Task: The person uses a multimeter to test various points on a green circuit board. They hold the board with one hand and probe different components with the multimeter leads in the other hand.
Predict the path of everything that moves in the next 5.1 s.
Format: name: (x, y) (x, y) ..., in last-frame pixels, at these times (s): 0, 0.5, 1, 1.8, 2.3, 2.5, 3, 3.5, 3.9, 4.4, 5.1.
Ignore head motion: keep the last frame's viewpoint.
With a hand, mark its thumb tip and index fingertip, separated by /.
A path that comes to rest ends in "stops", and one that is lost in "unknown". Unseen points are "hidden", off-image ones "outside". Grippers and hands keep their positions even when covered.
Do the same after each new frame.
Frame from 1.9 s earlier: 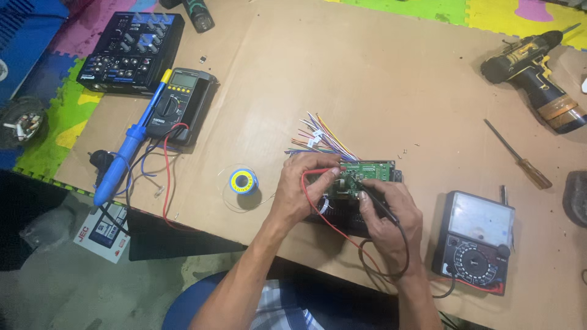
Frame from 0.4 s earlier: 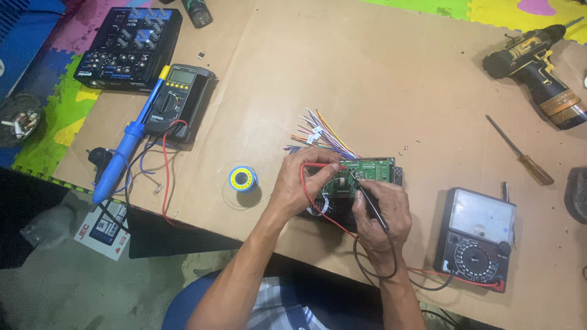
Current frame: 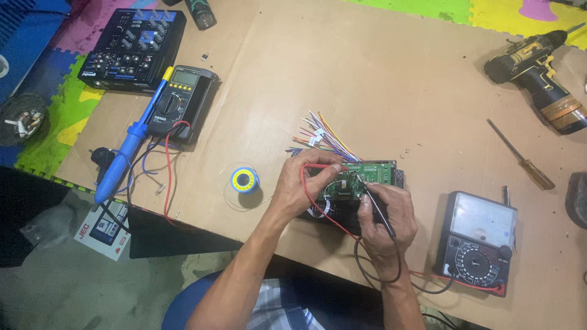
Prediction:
red multimeter probe: (327, 166) (329, 167) (330, 166) (329, 166) (332, 167) (333, 167) (333, 167) (333, 167) (333, 177) (335, 182) (335, 183)
black multimeter probe: (375, 206) (375, 204) (376, 204) (375, 205) (378, 207) (378, 207) (378, 207) (378, 207) (405, 194) stops
left hand: (340, 170)/(342, 167) (342, 170)/(343, 167) (343, 170)/(344, 166) (343, 169)/(343, 164) (348, 170)/(348, 165) (348, 169)/(350, 165) (350, 170)/(350, 164) (350, 171)/(350, 165) (348, 181)/(349, 172) (354, 182)/(353, 175) (352, 182)/(354, 175)
right hand: (368, 195)/(369, 186) (366, 191)/(369, 184) (364, 191)/(367, 185) (364, 191)/(368, 184) (368, 192)/(370, 184) (368, 192)/(370, 184) (367, 192)/(370, 184) (367, 192)/(369, 184) (390, 183)/(392, 176) (381, 180)/(384, 173) (381, 180)/(381, 174)

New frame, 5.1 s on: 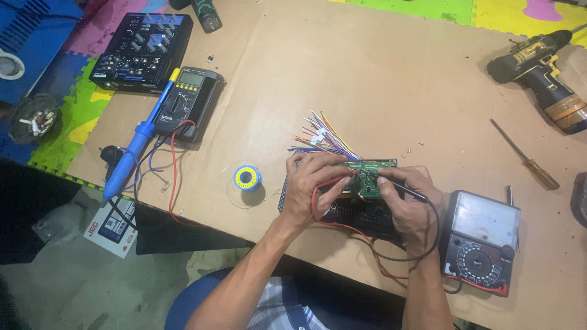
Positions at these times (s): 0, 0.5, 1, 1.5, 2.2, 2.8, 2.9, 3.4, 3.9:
red multimeter probe: (335, 180) (335, 179) (349, 174) (349, 174) (332, 204) (356, 197) stops
black multimeter probe: (405, 189) (409, 192) (395, 208) (394, 208) (411, 210) (406, 222) (405, 222) (403, 221) (400, 221)
left hand: (351, 179)/(353, 172) (351, 180)/(352, 173) (365, 174)/(362, 176) (364, 175)/(362, 176) (348, 198)/(346, 190) (369, 193)/(370, 190) stops
right hand: (381, 177)/(381, 171) (391, 180)/(390, 171) (384, 195)/(387, 188) (382, 195)/(384, 189) (403, 195)/(407, 186) (392, 204)/(398, 195) (391, 204)/(395, 195) (389, 204)/(391, 196) (385, 201)/(388, 197)

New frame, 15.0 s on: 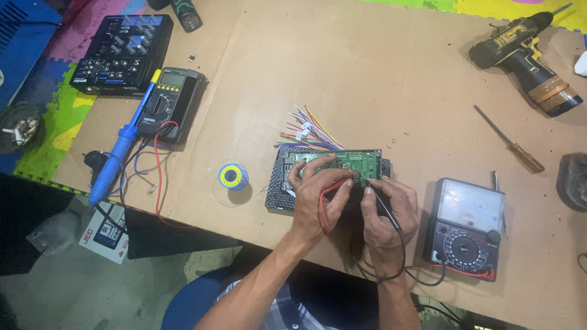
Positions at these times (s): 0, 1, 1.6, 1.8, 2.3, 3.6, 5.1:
red multimeter probe: (335, 185) (333, 190) (324, 200) (331, 205) stops
black multimeter probe: (383, 205) (391, 206) (384, 224) stops
left hand: (352, 182)/(354, 178) (350, 187)/(353, 181) (341, 197)/(345, 192) (348, 200)/(351, 193) (350, 197)/(352, 190) stops
right hand: (373, 189)/(372, 183) (381, 189)/(384, 179) (370, 206)/(372, 196) (369, 204)/(375, 194) (367, 203)/(370, 194) stops

